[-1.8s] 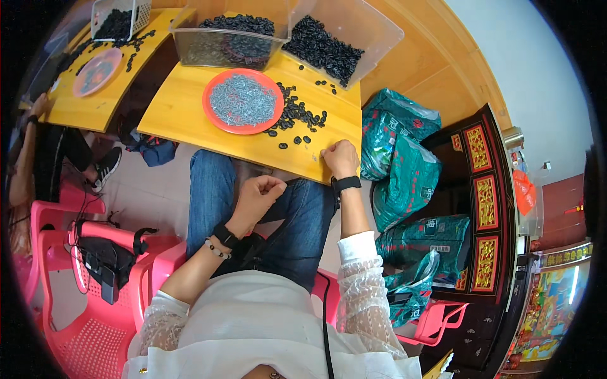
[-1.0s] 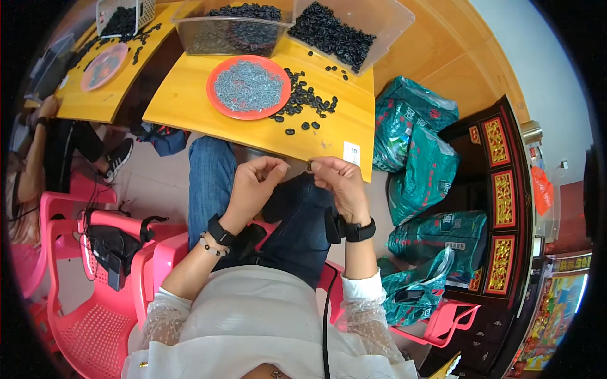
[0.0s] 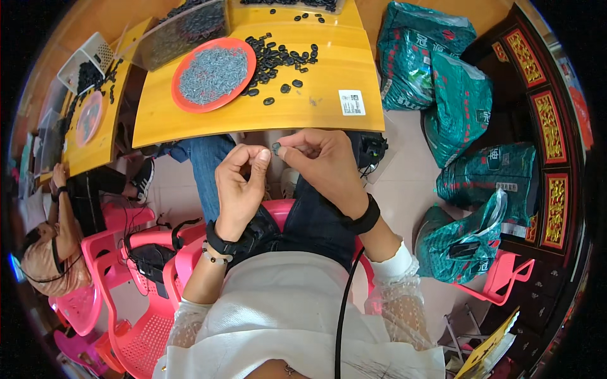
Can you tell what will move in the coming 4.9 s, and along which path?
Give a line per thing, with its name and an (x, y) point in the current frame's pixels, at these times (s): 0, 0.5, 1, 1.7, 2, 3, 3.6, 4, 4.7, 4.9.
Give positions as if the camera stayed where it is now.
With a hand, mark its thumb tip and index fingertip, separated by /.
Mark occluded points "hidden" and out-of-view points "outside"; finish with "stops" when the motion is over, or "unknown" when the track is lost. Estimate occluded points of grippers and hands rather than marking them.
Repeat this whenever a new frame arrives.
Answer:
small black plastic insert: (276, 148) (277, 149) (275, 152) (278, 158) (282, 155) (281, 157) (282, 157) (283, 158) (300, 149) (317, 148)
left hand: (267, 153)/(267, 157) (265, 154)/(266, 158) (267, 156)/(266, 162) (273, 159)/(272, 165) (265, 156)/(276, 161) (267, 157)/(274, 160) (272, 161)/(276, 161) (272, 160)/(277, 160) (264, 136)/(265, 122) (274, 119)/(266, 106)
right hand: (284, 151)/(283, 145) (285, 150)/(285, 145) (282, 154)/(283, 149) (285, 162)/(285, 156) (289, 160)/(286, 154) (288, 162)/(287, 154) (289, 163)/(287, 155) (290, 163)/(288, 155) (306, 156)/(304, 149) (321, 151)/(319, 145)

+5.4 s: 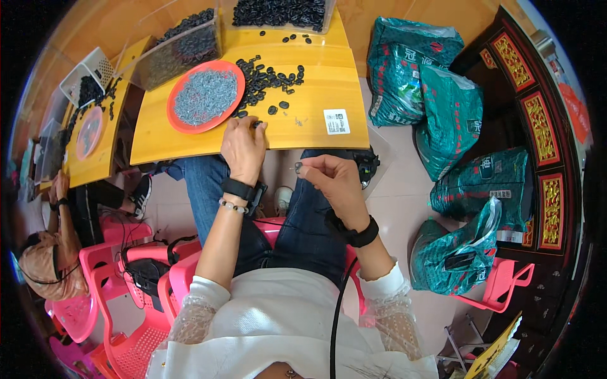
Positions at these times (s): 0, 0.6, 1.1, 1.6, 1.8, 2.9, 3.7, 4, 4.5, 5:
small black plastic insert: (298, 167) (299, 165) (298, 165) (302, 162) (303, 160) (296, 172) (288, 182) hidden hidden hidden
black oval plastic shell: (256, 123) (263, 148) (275, 167) (277, 172) (279, 174) (282, 180) (285, 186) (285, 191) (288, 199) (290, 201)
left hand: (262, 126)/(251, 120) (268, 156)/(261, 138) (278, 174)/(274, 156) (284, 177)/(290, 168) (277, 176)/(284, 164) (284, 191)/(278, 170) (285, 194)/(280, 174) (286, 200)/(283, 178) (287, 209)/(285, 187) unknown
right hand: (302, 170)/(301, 165) (304, 168)/(302, 162) (303, 170)/(300, 162) (310, 167)/(304, 159) (312, 165)/(307, 157) (301, 178)/(300, 171) (295, 184)/(291, 178) (295, 186)/(286, 181) (301, 194)/(282, 194) (301, 193)/(280, 195)

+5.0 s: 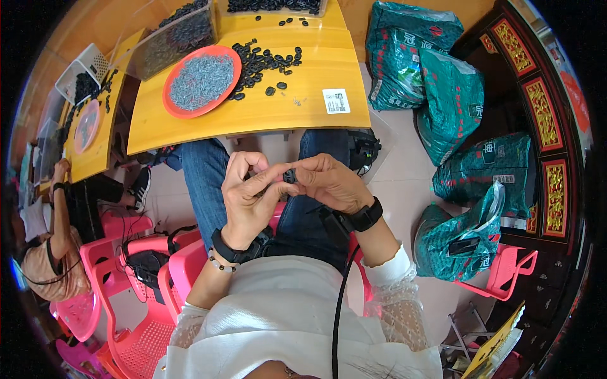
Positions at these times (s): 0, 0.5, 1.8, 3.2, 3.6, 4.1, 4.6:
right hand: (301, 171)/(279, 174) (298, 159)/(279, 168) (200, 5)/(198, 11) (282, 97)/(280, 90) (276, 100)/(280, 95) (258, 100)/(264, 102) (270, 107)/(276, 107)

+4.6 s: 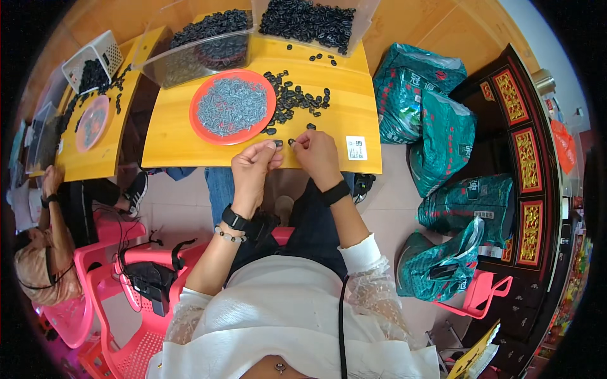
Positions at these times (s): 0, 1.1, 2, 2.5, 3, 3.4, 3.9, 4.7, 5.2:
small black plastic insert: (291, 142) (295, 165) (314, 177) (329, 173) (344, 169) (338, 170) (342, 170) (350, 157) (334, 164)
left hand: (271, 145)/(276, 143) (286, 164)/(292, 168) (308, 176)/(310, 182) (323, 174)/(321, 181) (293, 145)/(291, 137) (305, 140)/(302, 136) (315, 143)/(313, 133) (327, 149)/(324, 150) (325, 163)/(320, 163)
right hand: (295, 143)/(300, 143) (301, 167)/(301, 165) (318, 180)/(318, 178) (333, 174)/(331, 176) (348, 170)/(346, 173) (342, 172)/(341, 174) (346, 171)/(344, 173) (356, 159)/(353, 161) (341, 165)/(339, 166)

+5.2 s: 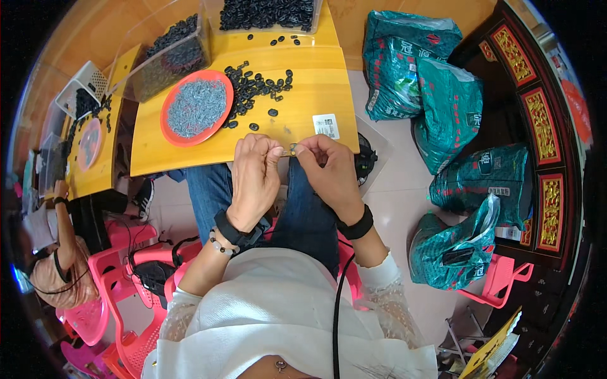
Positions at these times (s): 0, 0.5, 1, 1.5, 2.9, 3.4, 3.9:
small black plastic insert: (293, 149) (293, 150) (292, 153) (294, 154) (308, 148) (304, 152) (300, 155)
black oval plastic shell: (254, 126) (254, 126) (254, 126) (254, 126) (260, 129) (288, 154) (288, 157)
left hand: (278, 149)/(275, 150) (278, 150)/(274, 152) (283, 154)/(278, 156) (286, 156)/(282, 156) (262, 137)/(257, 128) (283, 164)/(285, 151) (286, 167)/(286, 152)
right hand: (299, 149)/(300, 150) (300, 151)/(300, 152) (298, 154)/(300, 155) (301, 155)/(302, 156) (313, 151)/(313, 152) (310, 153)/(309, 156) (308, 156)/(306, 157)

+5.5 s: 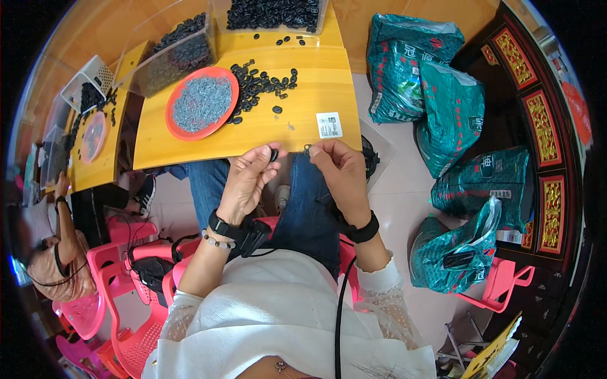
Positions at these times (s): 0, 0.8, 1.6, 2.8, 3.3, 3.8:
black oval plastic shell: (273, 154) (279, 168) (280, 171) (291, 186) (292, 191) (290, 183)
left hand: (265, 150)/(276, 145) (279, 176)/(276, 156) (283, 181)/(278, 159) (292, 195)/(291, 174) (291, 198)/(294, 181) (289, 190)/(293, 174)

